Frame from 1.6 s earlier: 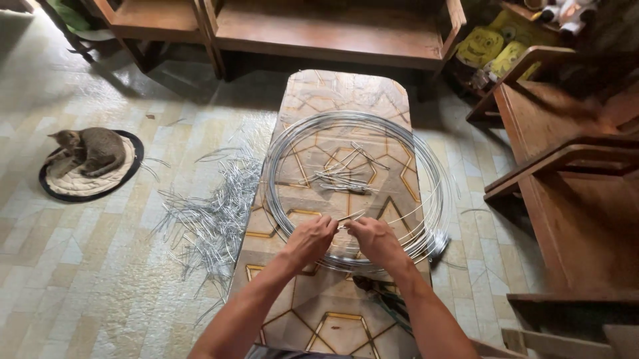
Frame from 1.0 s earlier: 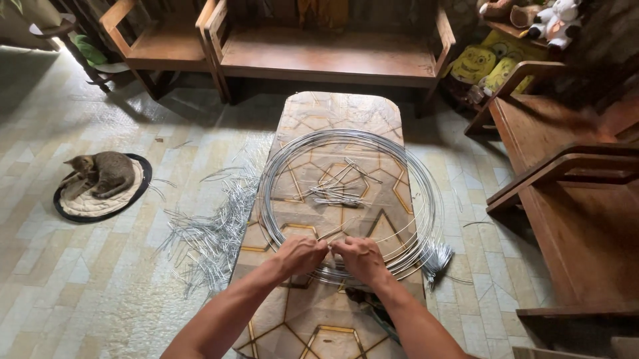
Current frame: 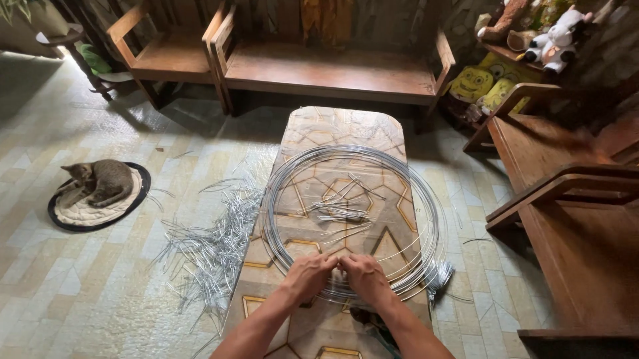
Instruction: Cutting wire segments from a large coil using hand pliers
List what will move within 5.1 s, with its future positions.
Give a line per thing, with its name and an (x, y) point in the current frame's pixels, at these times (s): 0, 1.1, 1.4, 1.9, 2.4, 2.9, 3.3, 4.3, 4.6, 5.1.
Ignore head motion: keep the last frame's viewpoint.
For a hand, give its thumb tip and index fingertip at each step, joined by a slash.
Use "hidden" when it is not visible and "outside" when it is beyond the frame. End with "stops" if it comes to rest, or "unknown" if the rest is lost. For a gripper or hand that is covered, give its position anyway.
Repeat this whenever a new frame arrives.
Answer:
green-handled cutting pliers: (373, 325) (373, 325) (373, 325) (373, 325) (373, 325) (373, 325) (373, 325) (373, 325) (383, 329) (385, 311)
left hand: (326, 265)/(336, 259) (331, 265)/(333, 262) (329, 265)/(333, 263) (327, 265)/(328, 265) (329, 271)/(342, 256) (334, 271)/(338, 264) (333, 266)/(338, 256) (337, 265)/(336, 263) (338, 266)/(338, 261) (339, 254)/(335, 255)
right hand: (345, 265)/(343, 270) (357, 271)/(349, 270) (354, 270)/(348, 269) (346, 267)/(348, 267) (351, 268)/(350, 269) (354, 275)/(348, 270) (347, 265)/(346, 265) (361, 297)/(364, 270) outside/(393, 325) (390, 318)/(381, 325)

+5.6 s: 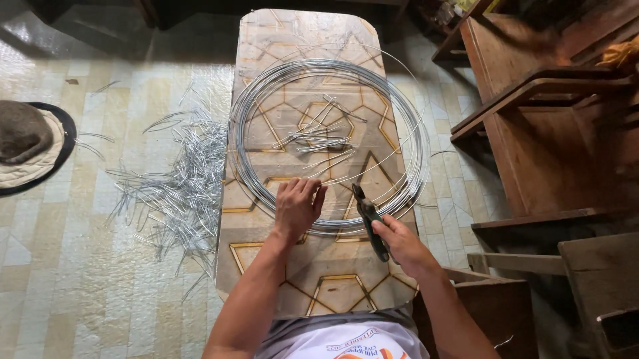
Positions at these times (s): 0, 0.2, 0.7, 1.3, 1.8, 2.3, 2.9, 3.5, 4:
green-handled cutting pliers: (371, 220) (371, 217) (370, 216) (370, 212) (368, 207) (375, 225) (347, 268) (356, 271) (356, 271)
right hand: (375, 219)/(373, 227) (372, 215)/(372, 224) (374, 216)/(373, 225) (368, 216)/(371, 220) (360, 220)/(366, 216) (372, 249)/(372, 223) (349, 277)/(350, 257) (351, 189)/(350, 187) (356, 189)/(354, 188)

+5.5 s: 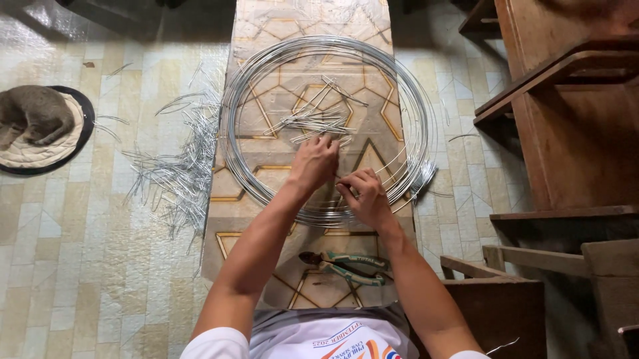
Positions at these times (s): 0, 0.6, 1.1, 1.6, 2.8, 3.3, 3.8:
large coil of silver wire: (326, 130) (321, 139) (318, 140) (322, 134) (315, 135) (304, 135) (308, 136)
left hand: (335, 157)/(335, 149) (300, 159)/(303, 153) (224, 183)/(223, 174) (338, 158)/(340, 144) (290, 167)/(289, 159) (309, 180)/(309, 170) (299, 175)/(301, 169)
right hand: (338, 187)/(339, 183) (336, 186)/(336, 185) (335, 186)/(335, 185) (341, 185)/(340, 183) (339, 180)/(341, 177) (324, 180)/(320, 175) (354, 154)/(364, 144)

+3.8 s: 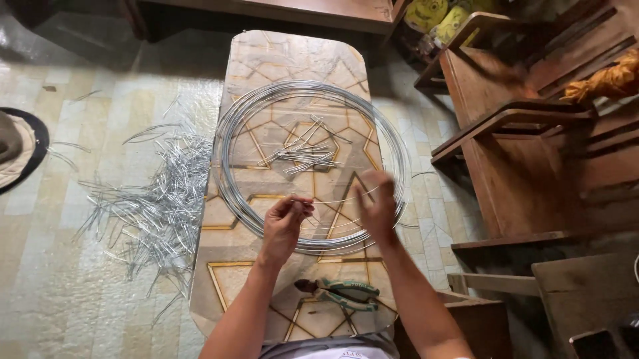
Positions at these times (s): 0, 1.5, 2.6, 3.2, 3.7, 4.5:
large coil of silver wire: (312, 167) (307, 165) (307, 170) (323, 155) stops
short straight wire piece: (313, 202) (269, 198) (279, 208) (258, 206) (226, 195) (280, 197)
left hand: (300, 203)/(302, 197) (265, 197)/(265, 193) (275, 203)/(279, 199) (254, 198)/(257, 193) (239, 188)/(240, 183) (278, 195)/(280, 189)
right hand: (355, 183)/(364, 175) (339, 242)/(335, 253) (360, 234)/(371, 223) (341, 233)/(353, 227) (356, 236)/(370, 237) (333, 227)/(322, 216)

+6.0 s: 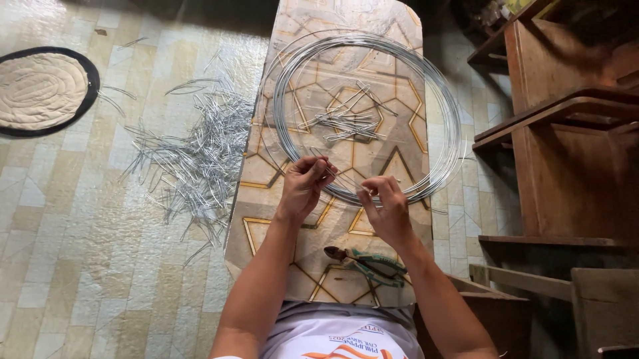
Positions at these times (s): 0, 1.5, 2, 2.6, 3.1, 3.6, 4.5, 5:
large coil of silver wire: (365, 120) (369, 118) (375, 118) (375, 117) (369, 116) (372, 117) (380, 120) (381, 120)
short straight wire piece: (321, 166) (332, 170) (337, 173) (343, 174) (338, 171) (335, 171) (348, 130) (372, 166)
left hand: (322, 162)/(323, 158) (345, 184)/(348, 176) (351, 183)/(352, 177) (358, 182)/(354, 179) (346, 175)/(341, 173) (345, 175)/(341, 175) (345, 148)/(349, 133) (365, 180)/(363, 152)
right hand: (360, 191)/(363, 184) (365, 197)/(360, 197) (364, 196)/(364, 197) (364, 198)/(362, 190) (366, 189)/(361, 186) stops

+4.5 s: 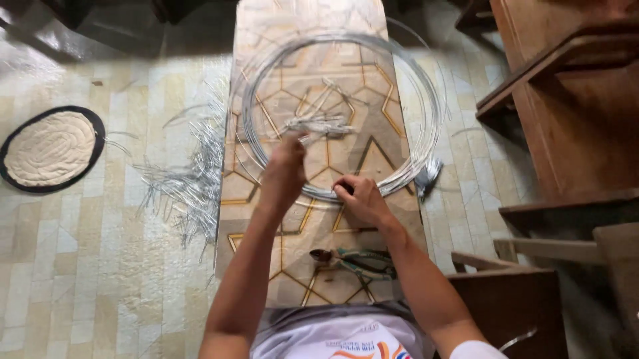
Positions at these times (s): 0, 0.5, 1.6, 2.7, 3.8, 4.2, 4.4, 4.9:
large coil of silver wire: (341, 118) (342, 118) (339, 121) (329, 115) (333, 112) stops
short straight wire piece: (298, 137) (349, 164) (335, 158) stops
left hand: (303, 154)/(303, 139) (347, 178)/(340, 151) (335, 184)/(335, 183) (340, 196)/(337, 198) (345, 197)/(339, 196) (373, 191)/(378, 181) (380, 190)/(382, 192) (391, 181)/(391, 181)
right hand: (336, 187)/(333, 186) (337, 188)/(334, 185) (337, 194)/(346, 190) (345, 184)/(364, 181) (350, 183)/(352, 185) (363, 187)/(360, 191) (358, 192)/(356, 194) (347, 194)/(346, 192)

